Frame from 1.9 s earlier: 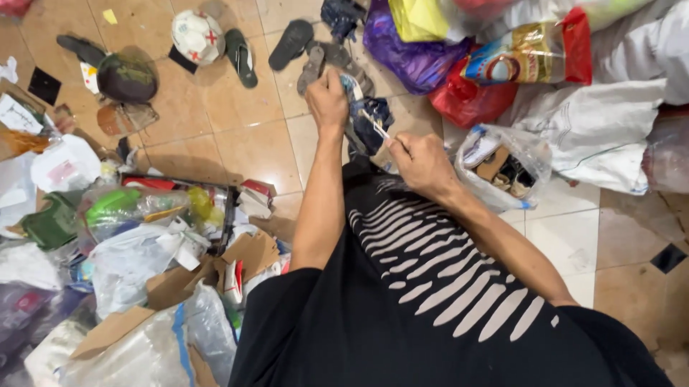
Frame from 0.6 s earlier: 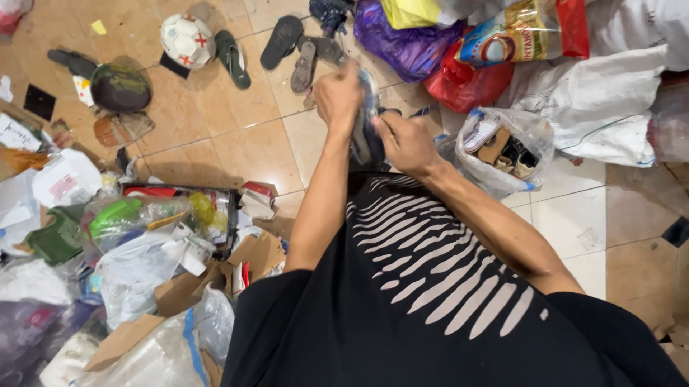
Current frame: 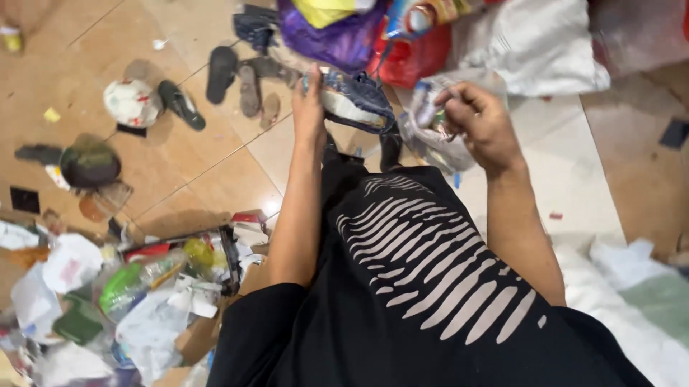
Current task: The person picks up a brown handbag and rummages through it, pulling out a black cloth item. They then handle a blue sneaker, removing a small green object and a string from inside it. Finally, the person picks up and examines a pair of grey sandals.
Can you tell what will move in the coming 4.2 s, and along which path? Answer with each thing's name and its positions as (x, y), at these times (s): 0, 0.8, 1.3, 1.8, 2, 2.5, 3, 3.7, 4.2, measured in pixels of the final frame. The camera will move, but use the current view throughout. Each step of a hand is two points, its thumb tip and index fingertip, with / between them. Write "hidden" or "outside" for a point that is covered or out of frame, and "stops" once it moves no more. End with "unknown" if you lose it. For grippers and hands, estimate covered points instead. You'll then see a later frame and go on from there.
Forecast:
blue sneaker: (355, 102) (493, 97) (522, 95) (529, 115) (561, 94) (445, 93) stops
small green circuit board with wires: (444, 116) (520, 151) (555, 160) (595, 170) (585, 154) (548, 99) (395, 138) (322, 188) (323, 163)
clear plastic bag with blue stripe: (452, 120) (452, 120) (484, 120) (519, 117) (501, 101) stops
left hand: (311, 67)/(323, 70) (467, 91)/(465, 97) (506, 113)/(509, 101) (542, 134)/(543, 131) (572, 121)/(572, 114) (553, 86)/(559, 96) (355, 106)/(359, 84) (240, 161)/(235, 139) (205, 149)/(197, 147)
right hand: (449, 107)/(441, 106) (513, 143)/(508, 148) (513, 158)/(513, 163) (585, 162)/(582, 160) (615, 155)/(608, 164) (575, 95)/(553, 80) (409, 143)/(393, 150) (343, 185)/(335, 186) (355, 176)/(337, 163)

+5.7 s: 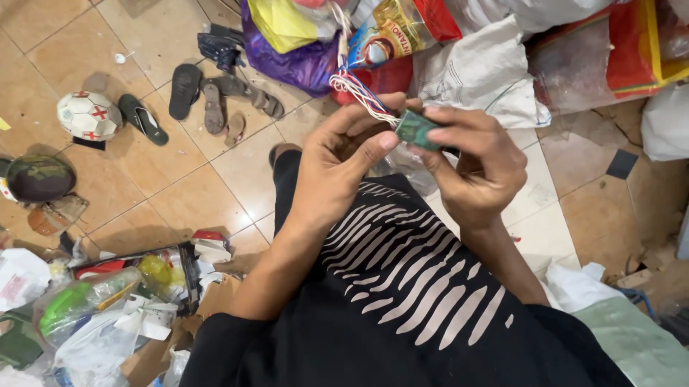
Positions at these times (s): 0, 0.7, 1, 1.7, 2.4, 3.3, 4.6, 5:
blue sneaker: (413, 118) (413, 118) (413, 118) (379, 87) (390, 78) (434, 115) (417, 97) (389, 88)
small green circuit board with wires: (407, 126) (268, 13) (238, 32) (287, 95) (286, 119) (398, 92) (378, 65) (289, 80)
clear plastic bag with blue stripe: (415, 167) (415, 167) (415, 167) (415, 167) (415, 167) (411, 75) (396, 72) (367, 83)
left hand: (391, 138)/(397, 98) (256, 1)/outside (230, 11)/(239, 20) (272, 96)/(284, 101) (293, 120)/(297, 126) (401, 90)/(371, 95) (374, 66)/(381, 79) (272, 56)/(287, 57)
right hand: (410, 148)/(434, 130) (280, 54)/(296, 27) (345, 96)/(353, 94) (385, 88)/(386, 89) (395, 75)/(408, 78) (432, 125)/(437, 118) (427, 90)/(436, 77) (296, 104)/(299, 101)

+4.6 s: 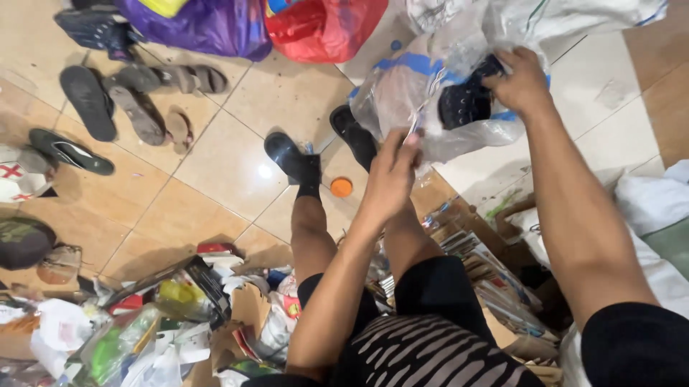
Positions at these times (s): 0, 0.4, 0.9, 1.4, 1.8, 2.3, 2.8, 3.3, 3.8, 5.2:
blue sneaker: (469, 99) (420, 91) (420, 91) (420, 91) hidden hidden hidden hidden hidden hidden
small green circuit board with wires: (418, 124) (302, 324) outside outside outside outside outside outside outside outside
clear plastic bag with blue stripe: (441, 99) (415, 87) stops
left hand: (415, 138)/(426, 141) (258, 330)/(285, 308) outside outside outside unknown
right hand: (485, 85)/(496, 57) (326, 337)/(326, 319) outside outside outside outside outside outside outside outside

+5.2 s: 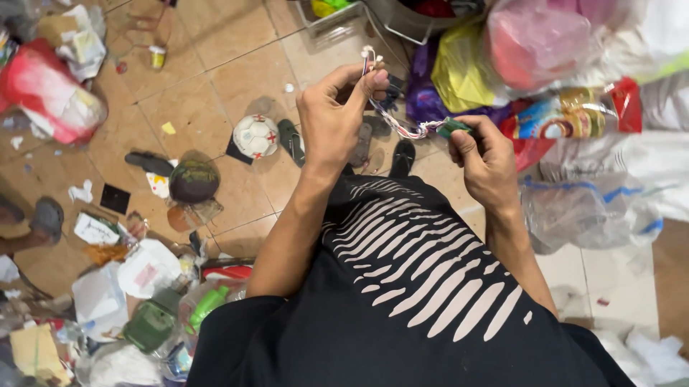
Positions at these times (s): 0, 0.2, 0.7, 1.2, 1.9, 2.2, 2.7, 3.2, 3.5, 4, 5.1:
small green circuit board with wires: (444, 128) (489, 121) (577, 118) (587, 108) (566, 88) (573, 84) (518, 73) (430, 72) (376, 53) (323, 41) (335, 34)
left hand: (380, 74)/(380, 64) (436, 69)/(433, 65) (544, 87)/(546, 85) (599, 123)/(597, 85) (571, 89)/(559, 84) (579, 84)/(569, 78) (522, 76)/(513, 68) (430, 74)/(422, 68) (373, 53)/(366, 54) (320, 43)/(318, 45) (333, 22)/(332, 28)
right hand: (455, 131)/(451, 124) (493, 124)/(491, 123) (568, 128)/(577, 106) (593, 125)/(591, 114) (574, 106)/(567, 112) (576, 105)/(572, 105) (530, 90)/(523, 89) (447, 83)/(443, 84) (391, 61)/(393, 58) (341, 51)/(345, 45) (348, 45)/(352, 47)

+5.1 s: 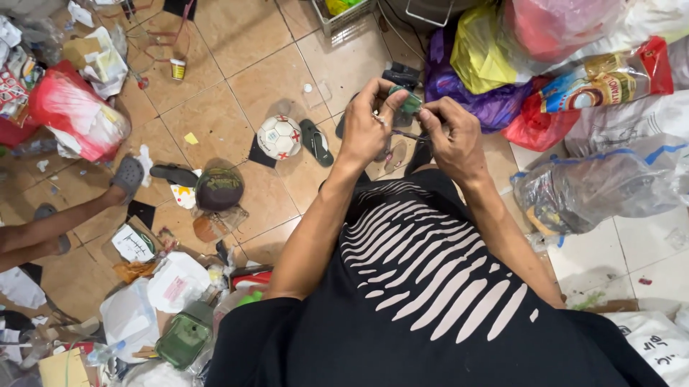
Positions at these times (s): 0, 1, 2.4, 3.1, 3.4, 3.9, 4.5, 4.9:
grey sandal: hidden hidden hidden hidden (404, 124) (404, 124) (374, 135) (359, 139)
right hand: (420, 112)/(421, 112) (422, 108)/(423, 112) (495, 255)/(494, 251) (507, 211)/(502, 213) (517, 232)/(512, 231) (495, 253)/(501, 245) (396, 164)/(397, 160) (392, 156)/(392, 154)

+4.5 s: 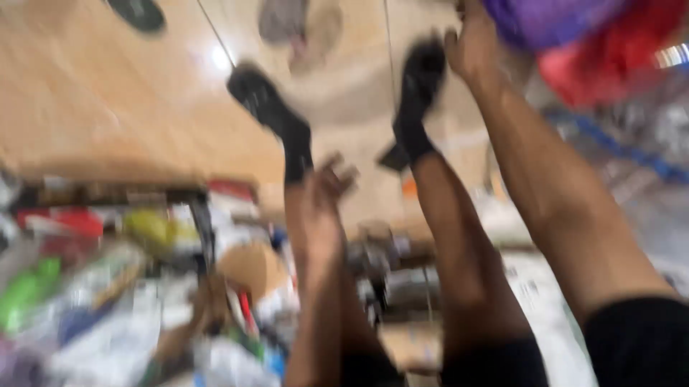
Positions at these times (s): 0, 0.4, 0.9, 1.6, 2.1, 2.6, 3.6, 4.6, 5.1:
grey sandal: (466, 45) outside outside (225, 14) (238, 42) (238, 57) (260, 29) (296, 49) (308, 23)
grey sandal: (282, 18) (282, 18) (282, 18) (282, 18) (282, 18) outside (386, 69) (404, 89) (409, 95)
left hand: (318, 193)/(325, 176) (347, 109)/(362, 103) (327, 88)/(333, 72) (311, 89)/(351, 82) (315, 93)/(294, 92) (262, 108)/(284, 81) (317, 132)/(341, 111) (301, 73)/(355, 74) (350, 79)/(373, 79)
right hand: (436, 33)/(443, 16) (435, 6)/outside (428, 2)/outside (367, 57)/(365, 45) (349, 55)/(358, 60) outside (344, 148)/(360, 86) (376, 162)/(380, 131) (405, 108)/(418, 62)

